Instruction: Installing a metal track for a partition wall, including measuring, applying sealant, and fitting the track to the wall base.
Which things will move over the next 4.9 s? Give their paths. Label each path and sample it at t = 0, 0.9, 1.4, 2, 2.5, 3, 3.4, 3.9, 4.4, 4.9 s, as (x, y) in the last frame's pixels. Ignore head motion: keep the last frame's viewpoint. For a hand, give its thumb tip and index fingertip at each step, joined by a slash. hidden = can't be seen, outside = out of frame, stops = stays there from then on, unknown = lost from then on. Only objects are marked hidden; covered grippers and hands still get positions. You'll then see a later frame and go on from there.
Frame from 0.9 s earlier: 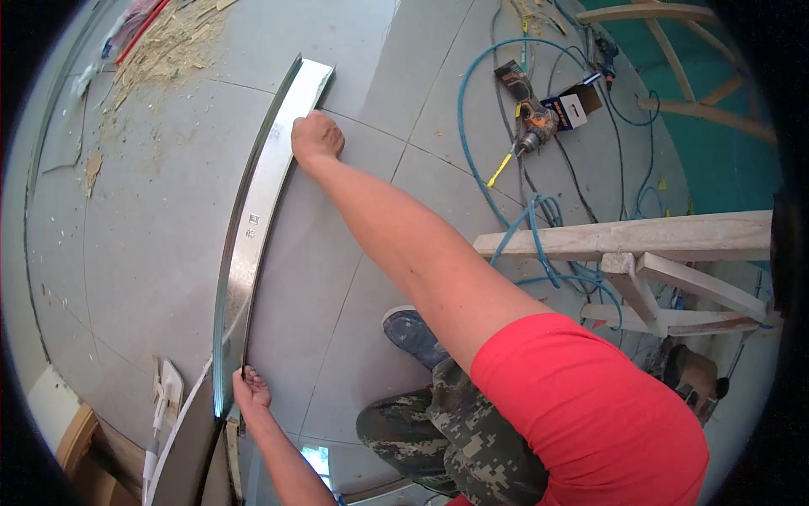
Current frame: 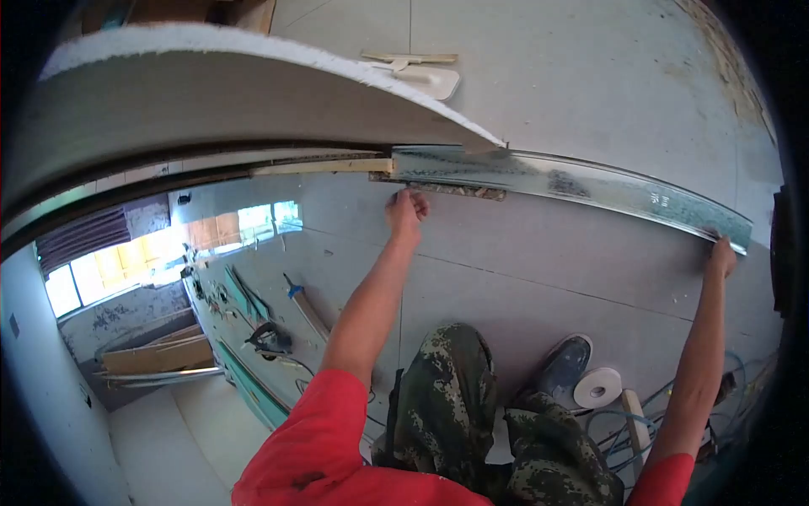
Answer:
galvanized metal U-channel track: (565, 182) (570, 181) (569, 185) (567, 182) (581, 186) (610, 186) (612, 191) (580, 185) (583, 184) (567, 174)
left hand: (411, 188)/(419, 190) (406, 188)/(402, 177) (403, 188)/(399, 175) (407, 193)/(399, 177) (391, 195)/(393, 184) (380, 178)/(382, 170) (387, 177)/(387, 169) (470, 174)/(434, 149) (524, 162)/(469, 140) (532, 157)/(477, 137)
right hand: (725, 237)/(722, 250) (733, 245)/(724, 255) (728, 243)/(724, 256) (722, 235)/(720, 242) (701, 227)/(703, 236) (716, 231)/(710, 233) (706, 226)/(708, 232) (714, 243)/(709, 241) (724, 239)/(717, 243) (634, 186)/(662, 192)

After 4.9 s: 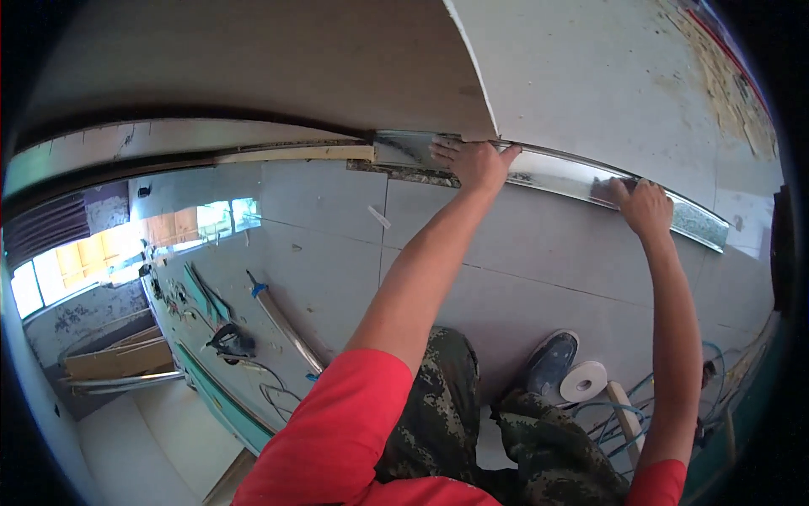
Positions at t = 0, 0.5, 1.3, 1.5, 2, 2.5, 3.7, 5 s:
galvanized metal U-channel track: (550, 171) (545, 169) (544, 170) (545, 170) (581, 184) (594, 183) (529, 179) (479, 154)
left hand: (513, 152)/(457, 130) (518, 150)/(469, 128) (506, 171)/(467, 135) (516, 173)/(486, 140) (488, 170)/(462, 161) (478, 162)/(442, 155) (338, 429)/(336, 422) (315, 154)/(321, 137)
right hand: (617, 184)/(642, 192) (583, 185)/(622, 187) (584, 185)/(620, 189) (584, 185)/(617, 193) (637, 210)/(659, 212) (676, 212)/(685, 222) (514, 198)/(535, 184) (390, 158)/(385, 134)

